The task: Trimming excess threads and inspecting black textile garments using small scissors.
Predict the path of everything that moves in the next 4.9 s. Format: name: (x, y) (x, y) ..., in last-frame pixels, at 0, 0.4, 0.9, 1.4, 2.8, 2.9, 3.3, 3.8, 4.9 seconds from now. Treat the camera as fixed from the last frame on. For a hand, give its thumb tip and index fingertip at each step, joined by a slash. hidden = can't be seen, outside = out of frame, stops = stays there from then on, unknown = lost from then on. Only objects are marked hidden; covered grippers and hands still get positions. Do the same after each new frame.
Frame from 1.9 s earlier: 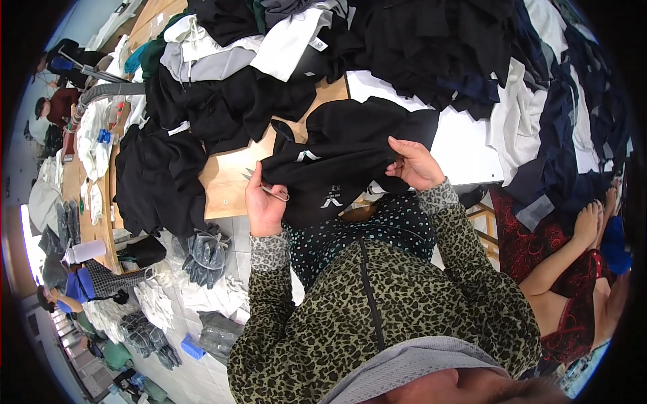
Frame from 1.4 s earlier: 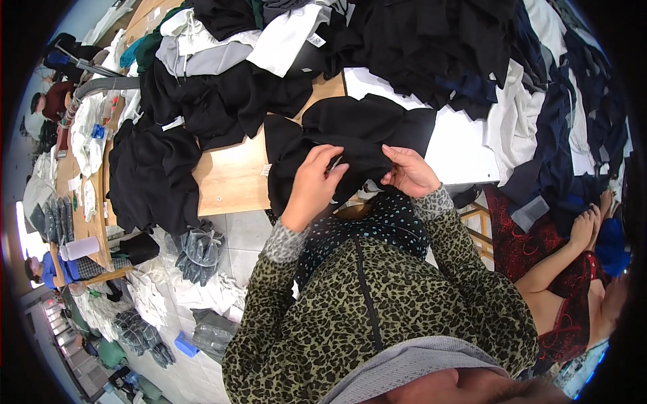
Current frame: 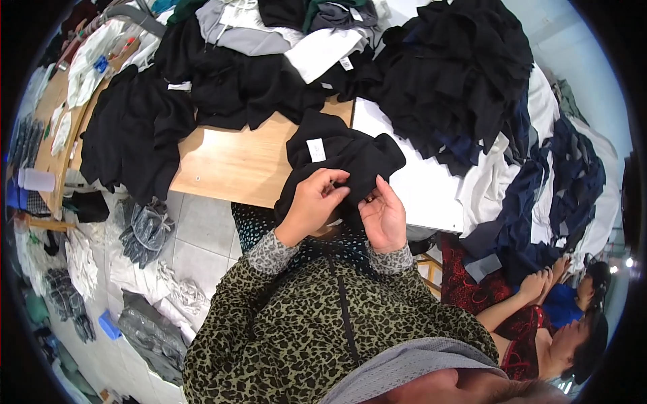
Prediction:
left hand: (347, 191)/(347, 175) (344, 192)/(343, 178) (339, 179)/(337, 175) (343, 181)/(341, 174) (339, 204)/(330, 173) (343, 204)/(333, 178) (344, 202)/(332, 180) (345, 202)/(334, 180) (346, 204)/(337, 182)
right hand: (383, 178)/(375, 173) (371, 181)/(367, 183) (375, 179)/(370, 179) (370, 184)/(386, 161) (367, 182)/(384, 157) (366, 182)/(380, 157) stops

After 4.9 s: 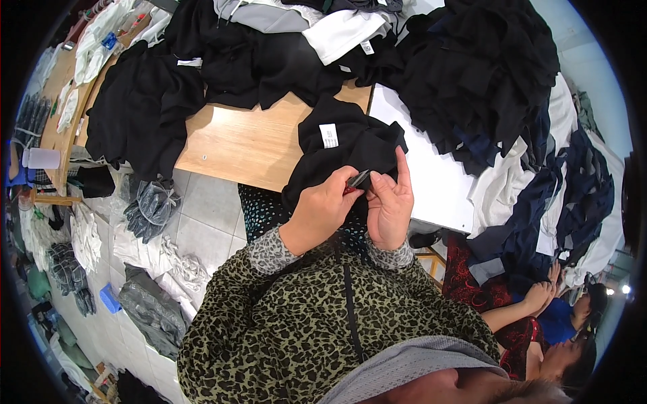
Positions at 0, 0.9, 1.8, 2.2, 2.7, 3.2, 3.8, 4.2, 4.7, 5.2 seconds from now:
black garment with white logo: (350, 147) (353, 140) (363, 156) (358, 151) (358, 150) (360, 151) (360, 146) (364, 150) (397, 145) (352, 142)
small red thread snips: (356, 182) (354, 165) (319, 142) (342, 173) (347, 175) (333, 166) (342, 165) (336, 166) (383, 132) (353, 188)
left hand: (358, 194)/(351, 170) (365, 169)/(361, 157) (342, 139)/(342, 141) (366, 183)/(362, 168) (371, 178)/(367, 171) (354, 171)/(354, 167) (363, 172)/(360, 166) (360, 171)/(355, 157) (386, 140)/(397, 115) (367, 190)/(360, 170)
right hand: (376, 174)/(396, 149) (386, 176)/(394, 153) (399, 173)/(398, 154) (393, 177)/(408, 149) (385, 182)/(411, 152) (384, 182)/(414, 154) (382, 180)/(398, 153) (399, 177)/(426, 151) (449, 156)/(481, 140) (392, 171)/(397, 142)

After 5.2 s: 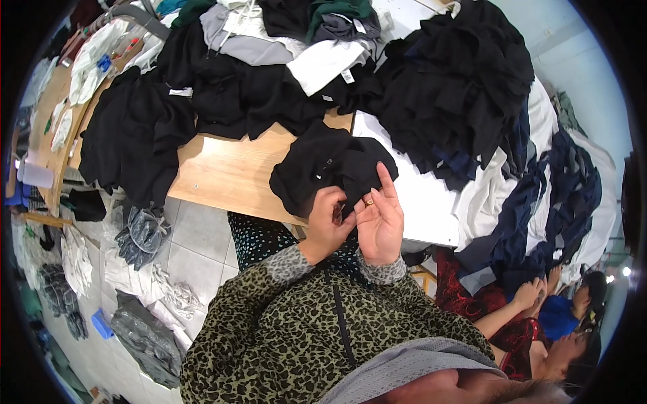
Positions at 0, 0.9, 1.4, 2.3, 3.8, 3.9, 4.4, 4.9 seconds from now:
black garment with white logo: (334, 170) (334, 175) (327, 162) (319, 157) (326, 158) (328, 157) (326, 156) (333, 160)
small red thread snips: (338, 213) (327, 213) (333, 176) (332, 187) (324, 190) (321, 187) (330, 189) (322, 170)
left hand: (351, 214)/(343, 195) (345, 209)/(345, 199) (351, 186)/(355, 173) (347, 198)/(330, 171) (342, 183)/(340, 176) (340, 179)/(337, 176) (345, 183)/(342, 174) (342, 172)/(341, 171)
right hand: (373, 194)/(376, 166) (376, 189)/(398, 162) (372, 188)/(382, 162) (357, 180)/(363, 156) (352, 189)/(365, 160) (352, 190)/(365, 161) (349, 192)/(363, 161) (351, 192)/(369, 157)

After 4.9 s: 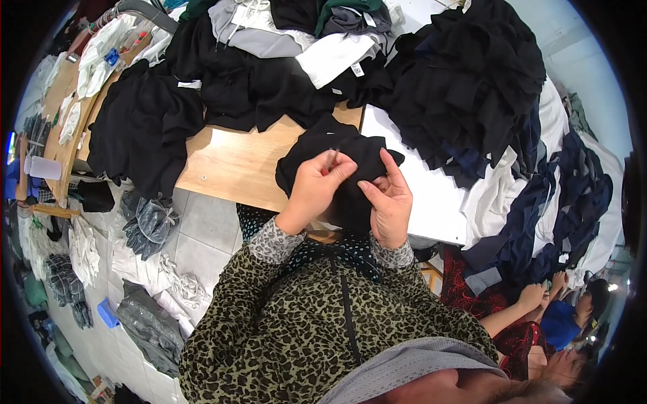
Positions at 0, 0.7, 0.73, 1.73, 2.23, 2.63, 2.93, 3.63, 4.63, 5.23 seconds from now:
black garment with white logo: (344, 151) (354, 163) (353, 163) (339, 157) (340, 156) (340, 156) (340, 156) (342, 156) (341, 157) (348, 161)
small red thread snips: (333, 162) (326, 161) (327, 163) (342, 183) (345, 182) (344, 180) (344, 180) (332, 178) stops
left hand: (353, 164)/(352, 163) (355, 165)/(354, 163) (354, 167)/(352, 165) (355, 195)/(338, 170) (358, 195)/(342, 170) (356, 190)/(343, 170) (356, 188)/(342, 170) (351, 181)/(351, 176) (347, 177)/(345, 176) (352, 184)/(345, 159)
right hand: (361, 185)/(381, 150) (367, 185)/(387, 151) (369, 184)/(389, 150) (369, 181)/(388, 148) (369, 181)/(388, 148) (370, 181)/(387, 149) (369, 181)/(388, 150) (377, 178)/(398, 148) stops

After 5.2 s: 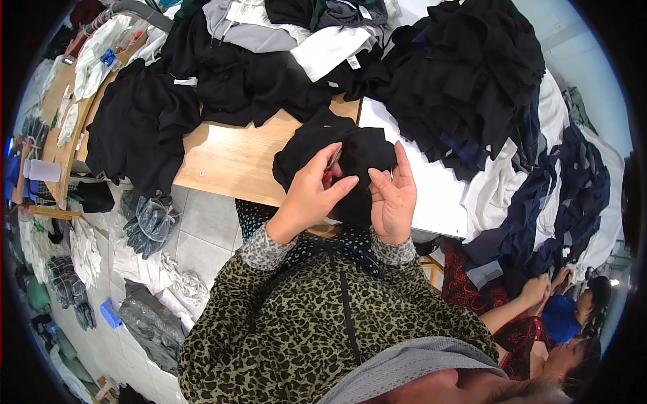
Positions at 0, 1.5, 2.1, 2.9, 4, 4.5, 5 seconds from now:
small red thread snips: (331, 169) (334, 181) (333, 169) hidden (325, 161) (334, 170) (345, 179)
left hand: (350, 176)/(343, 151) (355, 178)/(350, 163) (352, 167)/(347, 165) (351, 175)/(353, 164) (341, 156)/(343, 162) (357, 180)/(354, 176) (347, 190)/(346, 157)
right hand: (372, 172)/(396, 144) (368, 175)/(389, 142) (357, 184)/(377, 143) (360, 179)/(384, 143) (358, 178)/(367, 150) (361, 177)/(366, 155) (366, 175)/(373, 151)

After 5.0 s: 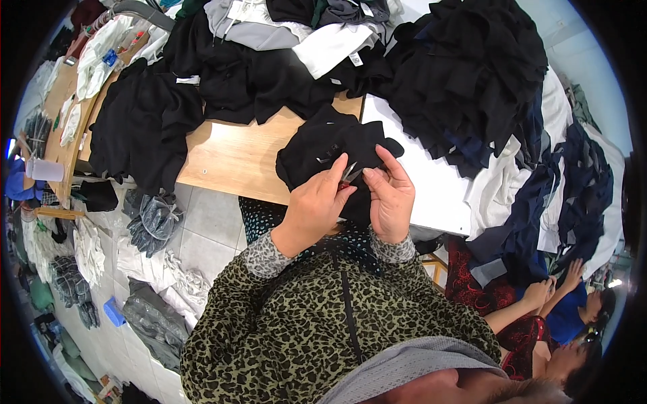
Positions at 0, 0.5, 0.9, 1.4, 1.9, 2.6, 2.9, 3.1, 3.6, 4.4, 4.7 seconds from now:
small red thread snips: (347, 177) (353, 171) (344, 168) (329, 166) (353, 183) (341, 171) (353, 173) (355, 171) (358, 171) (343, 164) (361, 170)
left hand: (349, 187)/(348, 154) (350, 184)/(351, 155) (345, 180)/(343, 152) (339, 175)/(329, 146) (358, 175)/(360, 167) (350, 182)/(343, 144) (353, 185)/(351, 158) (352, 183)/(353, 155) (355, 183)/(353, 154) (353, 174)/(344, 142) (356, 172)/(360, 155)

